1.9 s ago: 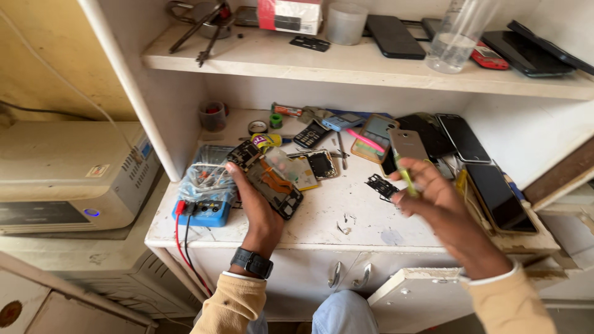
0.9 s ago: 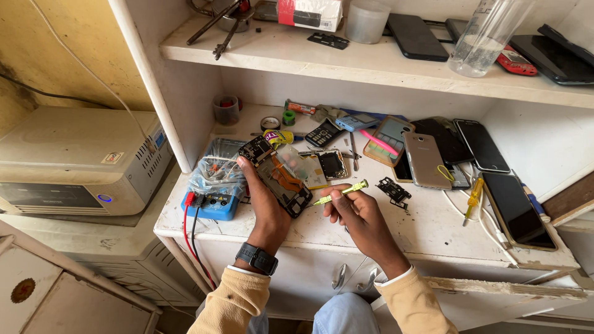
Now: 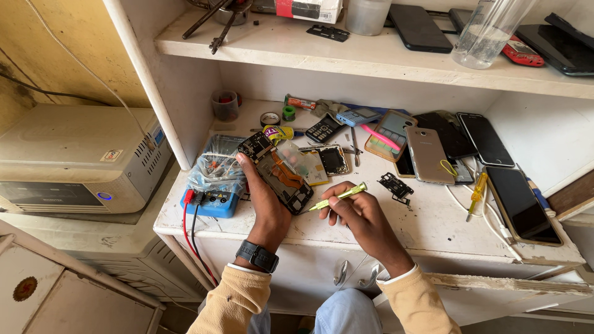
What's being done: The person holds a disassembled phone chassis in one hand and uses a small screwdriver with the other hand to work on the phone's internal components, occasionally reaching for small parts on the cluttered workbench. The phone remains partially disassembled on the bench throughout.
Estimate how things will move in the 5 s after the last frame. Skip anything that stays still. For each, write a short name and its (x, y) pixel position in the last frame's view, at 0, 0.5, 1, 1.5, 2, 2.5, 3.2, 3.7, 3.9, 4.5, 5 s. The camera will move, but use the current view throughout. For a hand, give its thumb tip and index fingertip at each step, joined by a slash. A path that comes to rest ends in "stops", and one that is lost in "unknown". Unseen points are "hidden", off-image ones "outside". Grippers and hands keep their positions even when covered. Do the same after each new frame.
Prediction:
disassembled phone chassis with orange flex cable: (276, 173) (274, 175) (272, 178) (273, 179) (266, 183) (260, 181) (256, 182) (249, 183) (249, 182) (257, 185) (255, 175)
small lime-green screwdriver: (336, 198) (333, 198) (331, 204) (332, 207) (329, 210) (314, 217) (313, 218) (308, 216) (311, 220) (310, 221) (301, 213)
left hand: (231, 145)/(278, 134) (229, 145)/(277, 136) (226, 147)/(277, 138) (227, 147)/(281, 138) (214, 149)/(273, 137) (206, 144)/(260, 132) (198, 141)/(257, 130) (192, 142)/(253, 129) (189, 139)/(255, 128) (197, 139)/(261, 127) (199, 132)/(259, 120)
right hand: (334, 198)/(324, 199) (329, 199)/(319, 200) (323, 206)/(316, 207) (325, 221)/(317, 217) (311, 215)/(318, 208) (315, 228)/(317, 214) (297, 225)/(304, 216) (299, 235)/(301, 211) (298, 226)/(308, 219) (305, 234)/(297, 209) (287, 230)/(306, 211)

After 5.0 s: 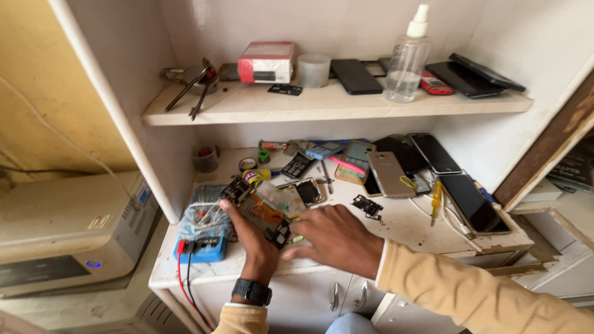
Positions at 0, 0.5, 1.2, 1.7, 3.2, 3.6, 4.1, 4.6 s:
disassembled phone chassis with orange flex cable: (257, 212) (247, 206) (244, 201) (244, 197) (241, 193) (237, 195) (219, 186) (217, 185)
small lime-green screwdriver: (298, 238) hidden hidden hidden (271, 237) (308, 204) (359, 193) (362, 158)
left hand: (210, 186)/(253, 169) (201, 183)/(239, 163) (193, 175)/(242, 159) (196, 173)/(240, 157) (194, 168)/(241, 154) (189, 169)/(232, 153) (170, 159)/(216, 144) (168, 160)/(214, 146)
right hand: (289, 254)/(302, 236) (284, 242)/(293, 231) (283, 237)/(299, 228) (285, 234)/(294, 223) (276, 241)/(278, 225) (297, 210)/(300, 200) (344, 198)/(359, 209) (349, 160)/(361, 152)

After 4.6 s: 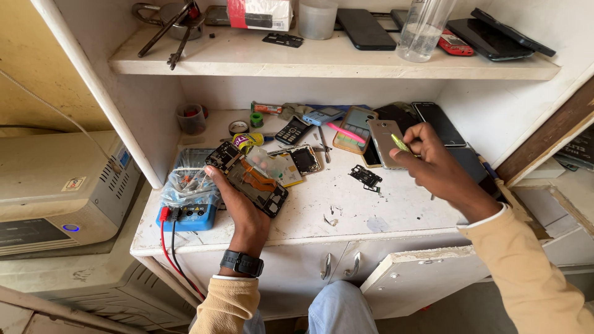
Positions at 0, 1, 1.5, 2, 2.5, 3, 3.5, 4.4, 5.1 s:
disassembled phone chassis with orange flex cable: (248, 179) (248, 176) (242, 157) (239, 156) (237, 157) (234, 156) (233, 156) stops
small lime-green screwdriver: (405, 150) (326, 164) (303, 156) (296, 154) (293, 153) (290, 156) (290, 156) (285, 152) (283, 154)
left hand: (195, 151)/(243, 132) (198, 152)/(244, 130) (200, 140)/(236, 125) (198, 140)/(234, 127) (197, 142)/(232, 128) (195, 142)/(229, 126) (193, 142)/(228, 127) stops
right hand: (390, 152)/(402, 143) (317, 157)/(311, 165) (288, 161)/(287, 160) (284, 167)/(287, 157) (284, 161)/(300, 133) (286, 160)/(292, 136) (289, 158)/(303, 132) (284, 155)/(294, 131) (283, 157)/(293, 134)

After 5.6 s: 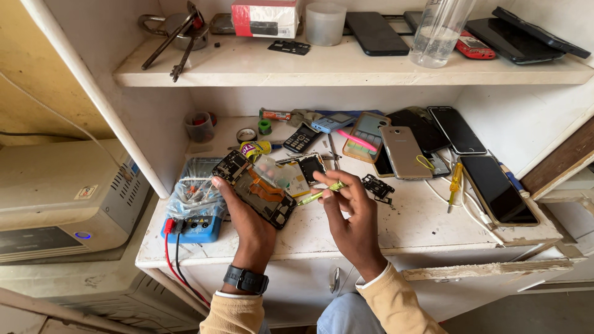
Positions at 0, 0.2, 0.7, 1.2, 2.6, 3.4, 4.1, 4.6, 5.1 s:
disassembled phone chassis with orange flex cable: (255, 189) (254, 190) (252, 191) (251, 193) (250, 196) (251, 195) (248, 198) stops
small lime-green screwdriver: (320, 194) (319, 190) (314, 196) (307, 203) hidden (310, 202) (305, 199) (305, 198) (381, 173)
left hand: (210, 174)/(250, 153) (209, 173)/(249, 151) (204, 169)/(247, 147) (200, 171)/(245, 149) (199, 171)/(244, 148) (200, 172)/(245, 151) (195, 172)/(243, 150) (193, 169)/(243, 148) (190, 170)/(240, 144)
right hand: (325, 192)/(327, 174) (314, 187)/(319, 169) (318, 200)/(317, 192) (297, 217)/(306, 200) (295, 216)/(308, 204) (305, 212)/(305, 203) (300, 204)/(303, 200) (295, 209)/(300, 198) (365, 171)/(380, 180)

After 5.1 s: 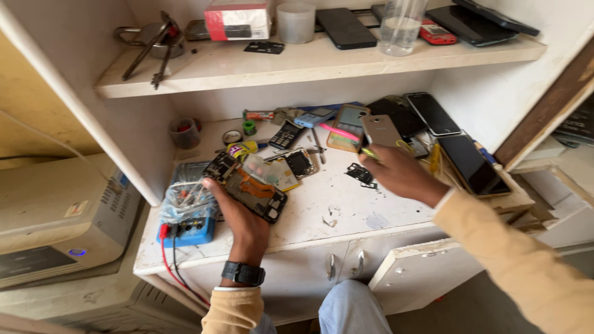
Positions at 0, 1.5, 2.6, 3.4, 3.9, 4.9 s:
small lime-green screwdriver: (369, 154) (310, 162) (317, 167) (312, 171) (302, 180) (300, 187)
left hand: (192, 164)/(235, 137) (190, 161)/(234, 138) (191, 164)/(223, 139) (190, 166)/(224, 142) (190, 165)/(225, 141) (189, 165)/(230, 144)
right hand: (354, 154)/(368, 161) (296, 190)/(289, 139) (305, 163)/(298, 172) (302, 169)/(292, 175) (287, 186)/(279, 184) (281, 197)/(275, 194)

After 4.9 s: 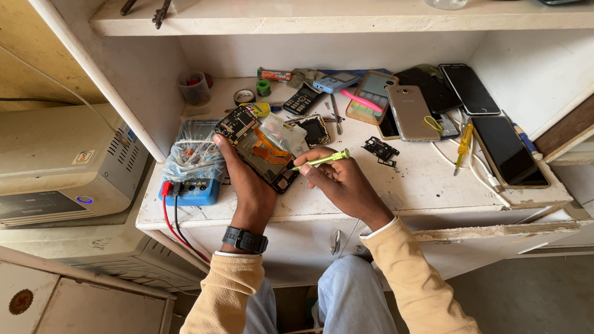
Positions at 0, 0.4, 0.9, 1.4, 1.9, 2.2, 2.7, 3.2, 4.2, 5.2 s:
small lime-green screwdriver: (321, 161) (315, 154) (312, 152) (304, 168) (297, 165) (291, 169) (291, 169) (294, 167) hidden (296, 166)
left hand: (210, 127)/(252, 109) (214, 126)/(258, 110) (214, 126)/(256, 108) (207, 126)/(250, 106) (202, 126)/(250, 107) (202, 126)/(250, 106) (205, 125)/(253, 107) (204, 125)/(248, 106) (203, 124)/(246, 105) (198, 121)/(244, 103)
right hand: (301, 169)/(294, 165) (299, 170)/(296, 157) (303, 167)/(311, 120) (316, 165)/(308, 149) (310, 163)/(296, 155) (298, 169)/(290, 155) (299, 186)/(285, 154) (302, 169)/(290, 158) (286, 179)/(288, 147) (288, 179)/(294, 160)

